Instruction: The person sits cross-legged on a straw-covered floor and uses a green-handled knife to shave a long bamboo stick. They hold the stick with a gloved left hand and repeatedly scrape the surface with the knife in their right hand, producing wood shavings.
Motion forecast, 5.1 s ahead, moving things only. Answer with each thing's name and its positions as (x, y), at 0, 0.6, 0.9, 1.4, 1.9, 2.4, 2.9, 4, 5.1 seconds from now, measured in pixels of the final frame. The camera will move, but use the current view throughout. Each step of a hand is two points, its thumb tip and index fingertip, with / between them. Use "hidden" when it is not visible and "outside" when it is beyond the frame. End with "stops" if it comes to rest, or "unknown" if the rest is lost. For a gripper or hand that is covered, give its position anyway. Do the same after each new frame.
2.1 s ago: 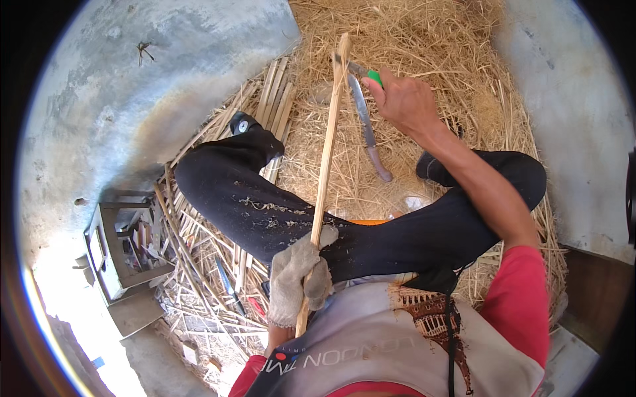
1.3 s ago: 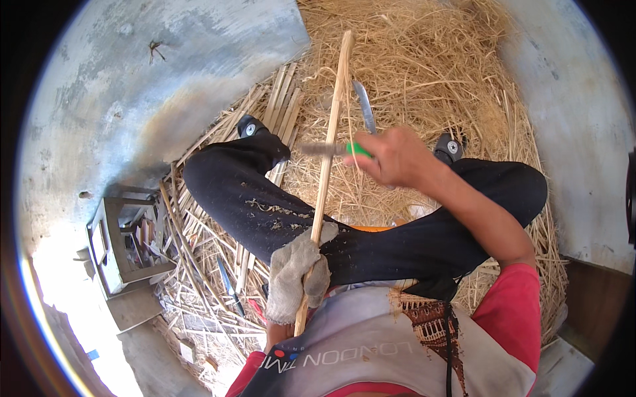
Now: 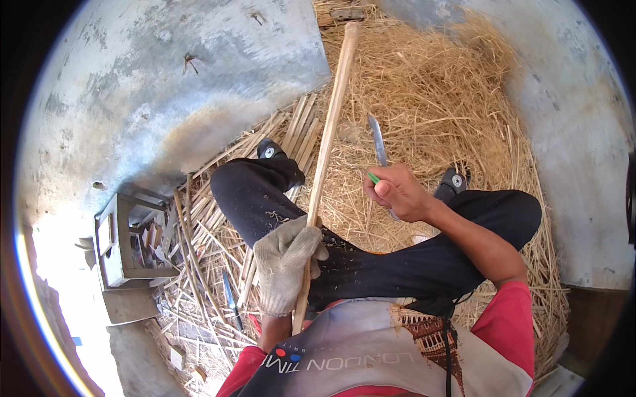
long bamboo stick: (321, 174) (355, 166) (350, 165) (346, 181) (345, 197) (332, 185) (345, 193) (329, 187) (333, 181)
green-handled utility knife: (374, 179) (378, 160) (380, 176) (363, 184) (380, 136) (358, 189) (376, 142) (354, 205) (344, 192)
left hand: (314, 229)/(318, 227) (339, 221)/(352, 220) (328, 218)/(355, 225) (317, 218)/(346, 233) (323, 223)/(347, 237) (310, 216)/(334, 229) (321, 218)/(344, 231) (307, 218)/(321, 233) (313, 205)/(335, 218)
right hand: (371, 186)/(374, 193) (355, 173)/(344, 176) (360, 177)/(373, 178) (361, 177)/(371, 179) (372, 140)/(387, 152) (363, 187)/(368, 186) (364, 160)/(376, 170) (357, 204)/(364, 201) (351, 194)/(349, 192)

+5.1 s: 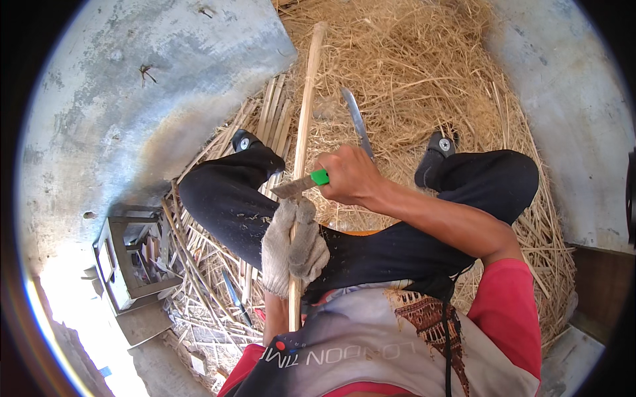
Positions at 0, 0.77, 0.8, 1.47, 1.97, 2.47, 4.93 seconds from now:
long bamboo stick: (299, 172) (302, 171) (298, 174) (314, 173) (294, 181) (314, 174) hidden
green-handled utility knife: (319, 178) (327, 185) (325, 184) (344, 100) (323, 177) (342, 97) (345, 140)
left hand: (282, 201)/(306, 212) (282, 208)/(292, 222) (281, 209)/(292, 223) (296, 202)/(305, 223) (280, 206)/(301, 220) (292, 197)/(313, 217) unknown
right hand: (326, 178)/(325, 176) (327, 185)/(335, 185) (329, 185)/(334, 184) (340, 108)/(354, 116) (331, 175)/(335, 173) (337, 109)/(348, 122) (334, 143)/(353, 140)

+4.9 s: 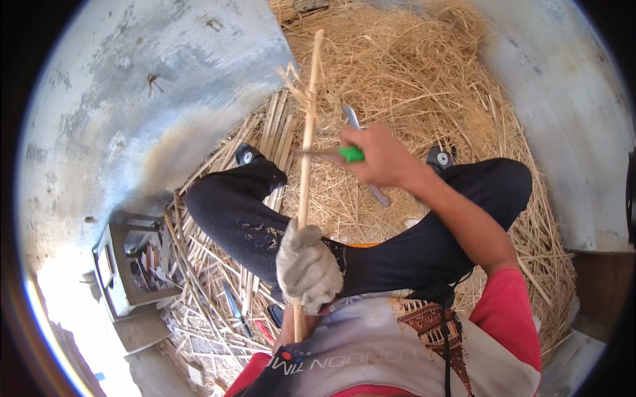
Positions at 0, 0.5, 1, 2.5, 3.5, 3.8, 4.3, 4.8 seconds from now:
green-handled utility knife: (349, 154) (324, 200) (359, 107) (352, 137) (349, 97) (359, 112) (351, 143) (368, 114)
right hand: (339, 156)/(356, 154) (323, 195)/(333, 193) (350, 113)/(357, 123) (350, 130)/(357, 131) (351, 97)/(362, 96) (340, 128)/(359, 133) (345, 136)/(358, 141) (354, 124)/(371, 137)

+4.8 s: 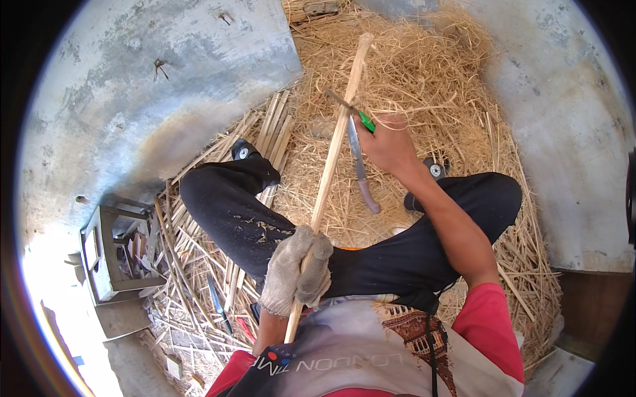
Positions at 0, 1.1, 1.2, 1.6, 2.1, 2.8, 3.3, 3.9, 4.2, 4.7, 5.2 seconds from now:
long bamboo stick: (325, 185) (318, 166) (319, 165) (309, 168) (309, 169) (305, 177) (296, 199) (307, 196) (302, 202) (279, 132) (208, 95)
green-handled utility knife: (365, 120) (365, 145) (365, 143) (365, 138) (337, 173) (330, 138) (325, 151) (326, 152) (327, 160) (314, 87) (335, 80)
left hand: (301, 227)/(322, 254) (292, 211)/(328, 214) (292, 213)/(328, 216) (286, 213)/(318, 219) (295, 226)/(312, 236) (297, 190)/(314, 203) (289, 206)/(304, 211) (301, 196)/(319, 203) (296, 207)/(313, 213) (278, 188)/(261, 160) (220, 83)/(214, 73)
right hand: (350, 129)/(365, 143) (327, 147)/(317, 166) (328, 143)/(316, 163) (331, 138)/(326, 153) (326, 160)/(340, 164) (333, 134)/(339, 136) (320, 165)/(330, 162) (333, 151)/(342, 152) (315, 169)/(331, 180) (299, 84)/(298, 105) (315, 63)/(310, 74)

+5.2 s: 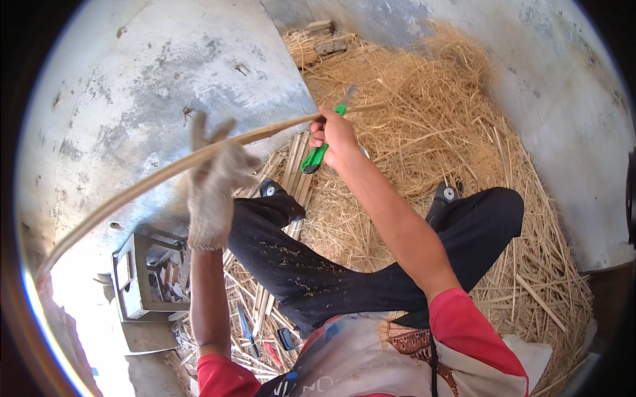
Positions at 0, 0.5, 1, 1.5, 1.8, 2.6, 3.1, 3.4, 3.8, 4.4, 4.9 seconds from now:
long bamboo stick: (234, 142) (273, 109) (285, 104) (297, 115) (291, 113) (278, 118) (277, 121) (274, 124) stops
green-handled utility knife: (332, 125) (354, 228) (366, 235) stops
machete with brown handle: (366, 154) (366, 154) (351, 170) (316, 145) (335, 163) (361, 176) (321, 158) (311, 163) (309, 159) (308, 166) (311, 166)
left hand: (239, 138)/(235, 127) (284, 93)/(282, 98) (293, 91)/(294, 98) (298, 97)/(299, 101) (296, 98)/(297, 100) (241, 68)/(263, 92) (239, 72)/(255, 93) (238, 74)/(251, 98) (239, 74)/(254, 98) (236, 77)/(249, 98) (236, 80)/(251, 102)
right hand: (320, 109)/(317, 119) (353, 231)/(363, 226) (382, 220)/(390, 218) (353, 187)/(362, 204) (375, 195)/(378, 214) (394, 203)/(408, 209) (351, 192)/(361, 203) (350, 195)/(362, 205) (346, 192)/(357, 203) (347, 196)/(357, 202) (351, 190)/(362, 202)

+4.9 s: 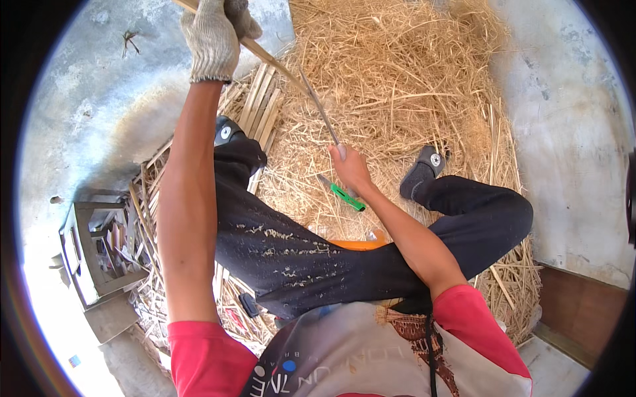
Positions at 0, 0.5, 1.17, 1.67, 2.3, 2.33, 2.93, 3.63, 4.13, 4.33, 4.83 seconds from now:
long bamboo stick: (253, 47) (251, 50) (258, 58) (265, 55) (260, 55) (257, 59) (260, 62) (272, 41) (279, 42) (290, 51) (294, 52)
machete with brown handle: (331, 131) (331, 130) (329, 114) (333, 128) (337, 133) (335, 130) (334, 132) (351, 117) (330, 129) (337, 135) (335, 136)
left hand: outside/(224, 10) outside/(233, 3) outside/(233, 6) outside/(243, 5) outside/(228, 8) outside/(228, 8) outside/(229, 11) outside outside/(268, 0) outside outside/(275, 4)
right hand: (332, 141)/(342, 156) (336, 142)/(340, 157) (332, 143)/(340, 155) (336, 147)/(341, 158) (338, 149)/(339, 164) (337, 149)/(337, 164) (338, 156)/(342, 165) (351, 137)/(344, 152) (335, 145)/(338, 163) (343, 145)/(337, 166) (334, 150)/(339, 166)

